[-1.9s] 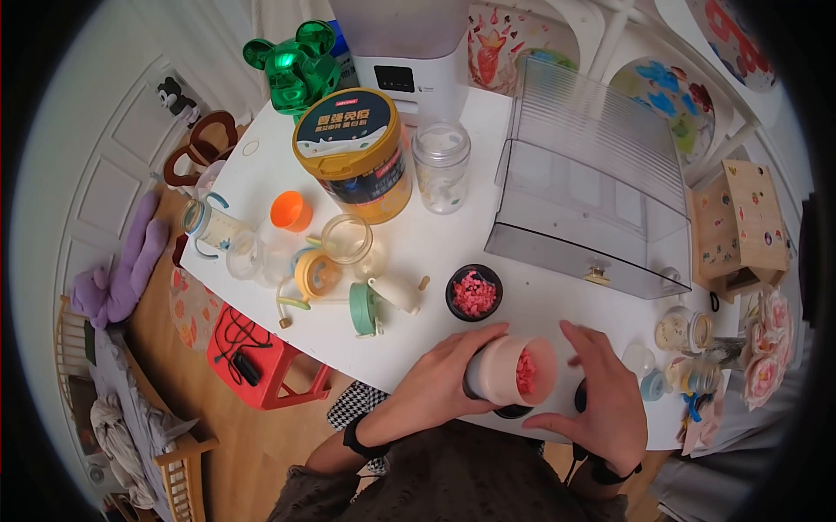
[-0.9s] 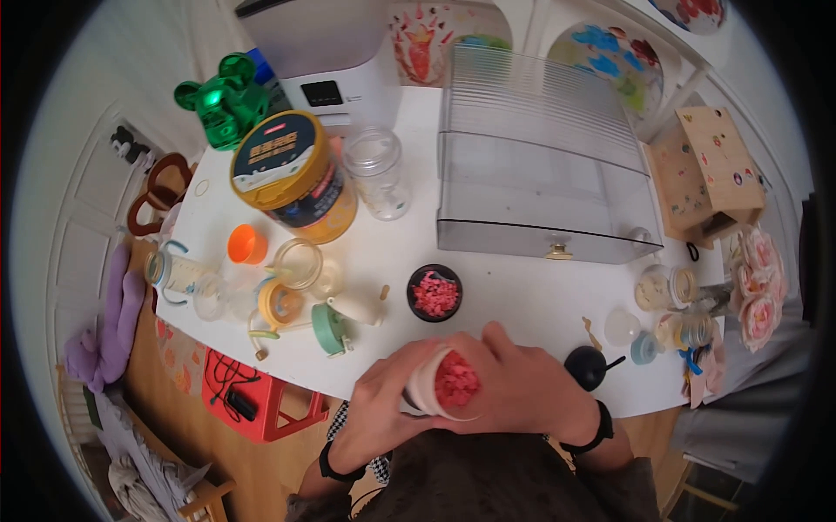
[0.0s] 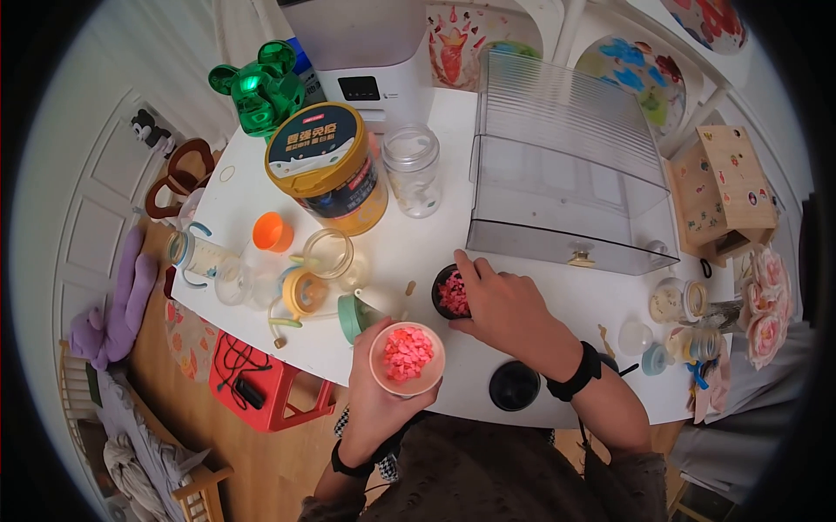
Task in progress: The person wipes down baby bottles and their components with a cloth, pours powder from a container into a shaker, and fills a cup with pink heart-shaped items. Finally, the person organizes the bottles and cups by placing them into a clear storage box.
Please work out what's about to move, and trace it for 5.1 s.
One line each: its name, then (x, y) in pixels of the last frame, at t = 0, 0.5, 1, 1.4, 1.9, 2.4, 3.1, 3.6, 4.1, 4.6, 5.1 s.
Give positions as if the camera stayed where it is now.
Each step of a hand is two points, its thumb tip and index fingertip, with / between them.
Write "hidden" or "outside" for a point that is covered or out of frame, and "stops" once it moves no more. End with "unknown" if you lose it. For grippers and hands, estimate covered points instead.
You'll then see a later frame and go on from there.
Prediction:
pink stackable container with grey base: (406, 359) (462, 351) (491, 382) (478, 354) (475, 358) (466, 374) hidden hidden hidden hidden hidden
black cup of pink hearts: (455, 291) (522, 333) (539, 376) (525, 331) (527, 336) (518, 365) (451, 364) (464, 346) (506, 355) (504, 390) (515, 376)
black funnel lid: (513, 386) (513, 386) (513, 386) (513, 386) (513, 386) (520, 385) (528, 383) (563, 358) (576, 353) (549, 389) (564, 368)
left hand: (437, 379)/(387, 324) (484, 385)/(455, 314) (502, 408)/(515, 331) (499, 374)/(489, 300) (509, 380)/(497, 307) (505, 404)/(502, 334) (470, 393)/(438, 321) (488, 386)/(451, 309) (517, 387)/(514, 312) (517, 422)/(539, 346) (519, 396)/(545, 325)
right hand: (460, 325)/(465, 258) (525, 373)/(532, 276) (552, 414)/(526, 339) (536, 419)/(569, 331) (524, 396)/(566, 326) (519, 414)/(532, 317) (521, 408)/(537, 339) (557, 382)/(577, 348) (570, 381)/(601, 332) (568, 415)/(580, 370) (542, 414)/(580, 335)

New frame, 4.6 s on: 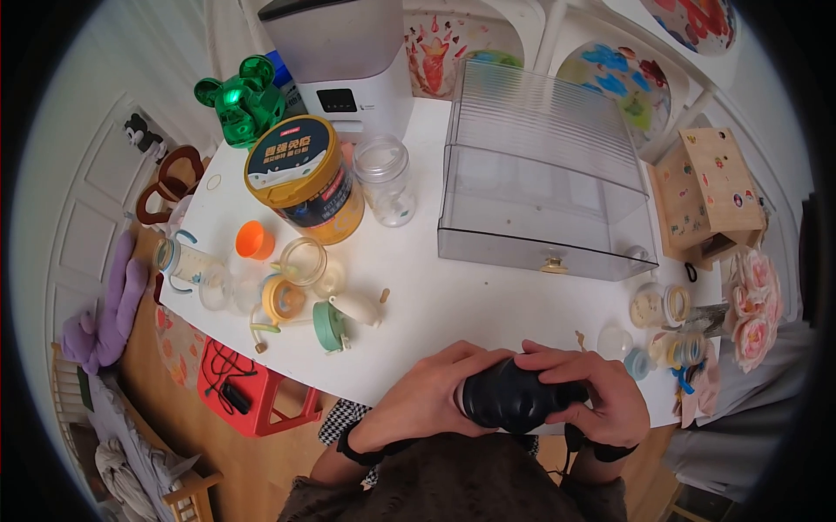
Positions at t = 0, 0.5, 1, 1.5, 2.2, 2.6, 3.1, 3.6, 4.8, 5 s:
black cup of pink hearts: (472, 395) (482, 382) (485, 412) (533, 367) hidden hidden hidden hidden hidden hidden
black funnel lid: (512, 395) (531, 374) (522, 413) (584, 367) (592, 352) (610, 371) (604, 376) (587, 368) (559, 359) (543, 386)
left hand: (486, 428)/(507, 352) (489, 402)/(511, 332) (483, 435)/(532, 375) (528, 387)/(564, 328) (551, 392)/(557, 318) (550, 402)/(588, 326) (553, 418)/(581, 351) (548, 410)/(566, 336) (531, 408)/(527, 334) (524, 416)/(529, 334)
right hand: (533, 422)/(544, 377) (507, 420)/(544, 342) (547, 448)/(517, 437) (553, 380)/(603, 341) (567, 347)/(606, 320) (585, 378)/(631, 333) (599, 380)/(628, 335) (547, 386)/(605, 323) (516, 375)/(579, 325) (530, 433)/(575, 334)

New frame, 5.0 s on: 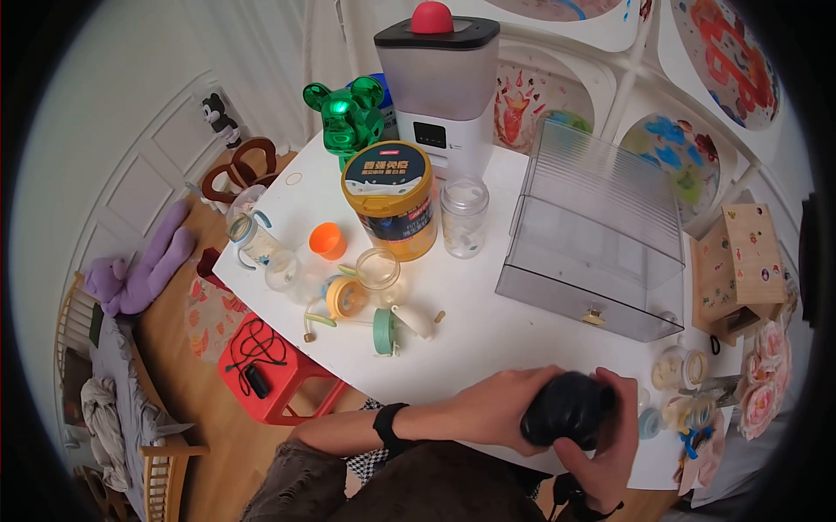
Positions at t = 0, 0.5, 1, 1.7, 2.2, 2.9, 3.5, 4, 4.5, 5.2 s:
black funnel lid: (570, 408) (572, 406) (552, 407) (522, 383) (526, 377) hidden hidden hidden hidden hidden
black dome cap with loop: (597, 425) (597, 425) (597, 425) (595, 427) (576, 395) (547, 395) (541, 387) (543, 379) (541, 383) (513, 397)
left hand: (545, 438)/(564, 366) (541, 442)/(565, 373) (533, 457)/(546, 390) (530, 415)/(539, 355) (532, 426)/(534, 335) (528, 423)/(545, 355) (525, 421)/(544, 356) (528, 413)/(545, 344) (524, 418)/(536, 345) (497, 434)/(515, 358)
right hand: (552, 447)/(603, 370) (546, 433)/(589, 370) (529, 430)/(573, 369) (574, 444)/(616, 412) (542, 429)/(587, 360) (542, 429)/(538, 368) (516, 430)/(542, 358) (549, 431)/(586, 375) (517, 418)/(562, 345) (489, 438)/(497, 363)

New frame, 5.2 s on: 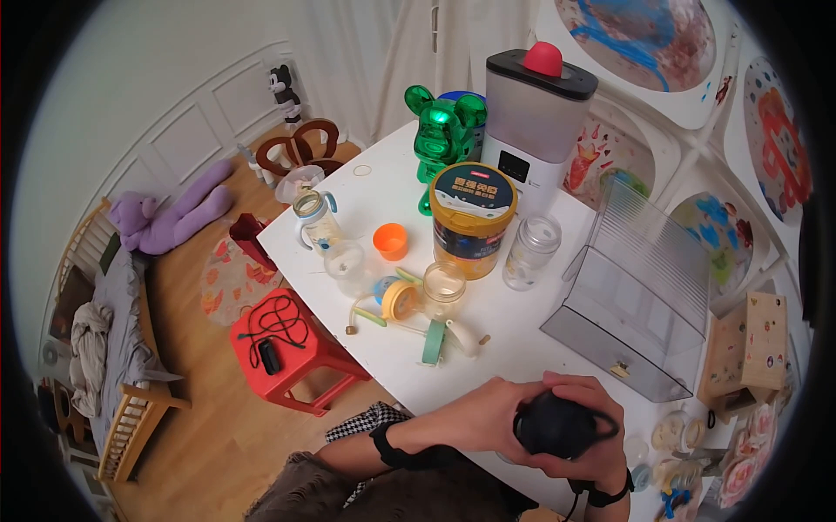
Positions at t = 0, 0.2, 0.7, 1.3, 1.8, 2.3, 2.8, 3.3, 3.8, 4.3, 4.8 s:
pink stackable container with grey base: hidden hidden hidden (380, 247) (383, 189) (388, 207) stops
black cup of pink hearts: hidden hidden hidden (378, 202) (376, 171) (385, 191) stops
black funnel lid: hidden hidden hidden (367, 187) (372, 160) (384, 182) stops
black dome cap with loop: (556, 424) (563, 420) (564, 415) (353, 152) (366, 143) (381, 168) stops
baby bottle with blue-white handles: (317, 222) (317, 222) (317, 222) hidden hidden hidden (316, 219) (246, 188) (506, 386) (579, 397) (582, 398)
left hand: (531, 456)/(559, 391) (535, 457)/(557, 388) (547, 453)/(562, 381) (387, 218)/(351, 115) (379, 163)/(355, 124) (394, 194)/(370, 148) (323, 225)/(300, 180) (242, 189)/(225, 170) (518, 431)/(525, 347) (567, 423)/(587, 361) (422, 366)/(424, 316)
right hand: (529, 457)/(555, 391) (528, 456)/(563, 389) (533, 444)/(576, 377) (580, 406)/(588, 385) (568, 424)/(580, 403) (574, 416)/(576, 401) (581, 411)/(585, 391) (580, 424)/(590, 398) (548, 433)/(581, 385) (584, 423)/(603, 377) (628, 424)/(635, 387)

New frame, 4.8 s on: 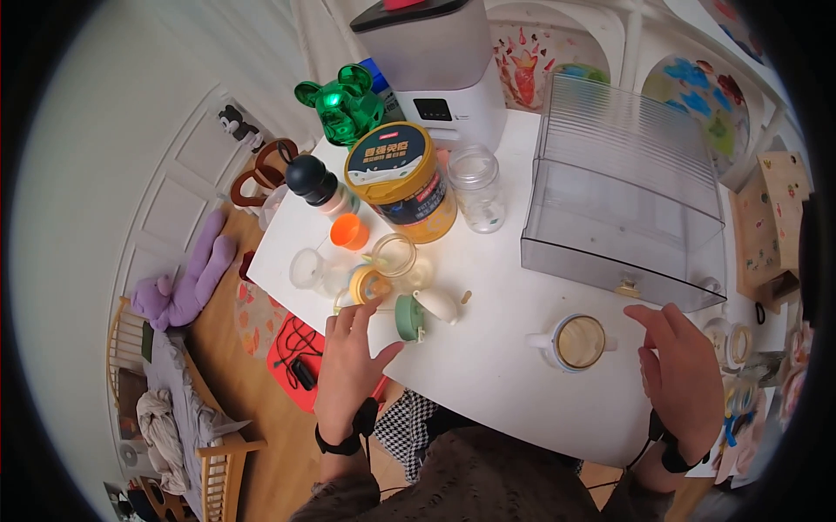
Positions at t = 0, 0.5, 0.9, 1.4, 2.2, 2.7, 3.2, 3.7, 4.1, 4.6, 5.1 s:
yellow sippy lid with green handles and straw: (370, 284) (370, 284) (370, 284) (370, 284) (370, 284) (370, 284) (370, 284) (369, 287) (384, 291) stops
left hand: (396, 348)/(378, 300) (542, 400)/(543, 312) (560, 380)/(572, 295) (568, 375)/(573, 308) (571, 380)/(580, 309) (425, 348)/(399, 302) (448, 342)/(435, 304) (366, 313)/(346, 292) (376, 326)/(364, 303) (355, 285)/(348, 271) (340, 276)/(329, 270)
right hand: (642, 363)/(637, 317) (626, 359)/(632, 317) (675, 417)/(694, 386) (676, 423)/(707, 405) (683, 413)/(697, 391) (647, 381)/(649, 353) (629, 400)/(623, 380) (613, 411)/(606, 387) (608, 408)/(600, 386) (608, 412)/(600, 389) (613, 413)/(605, 389)

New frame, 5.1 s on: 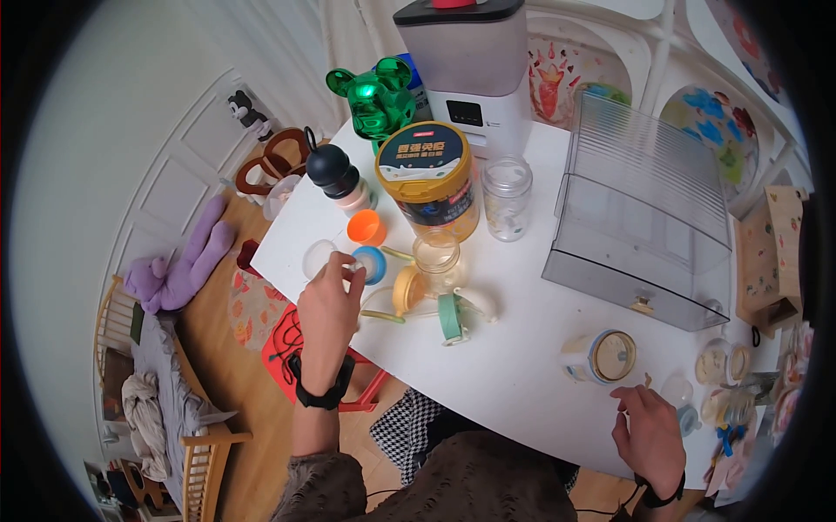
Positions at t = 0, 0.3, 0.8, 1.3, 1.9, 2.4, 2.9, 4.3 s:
baby bottle with blue-white handles: (600, 356) (600, 356) (600, 356) (585, 360) (595, 383) (615, 365) (609, 368) (561, 370)
blue collar with nipple: (367, 265) (508, 358) (663, 331) (625, 355) (657, 381) (674, 359) (669, 367) (600, 367)
left hand: (361, 273)/(350, 264) (487, 387)/(480, 362) (593, 385)/(585, 305) (592, 389)/(600, 327) (600, 418)/(619, 351) (620, 407)/(640, 336) (619, 402)/(643, 324) (577, 398)/(559, 356)
right hand: (624, 422)/(618, 398) (627, 435)/(661, 378) (632, 364)/(667, 304) (611, 393)/(625, 327) (649, 414)/(657, 357) (658, 404)/(675, 329) (672, 379)/(691, 299) (595, 404)/(623, 330)

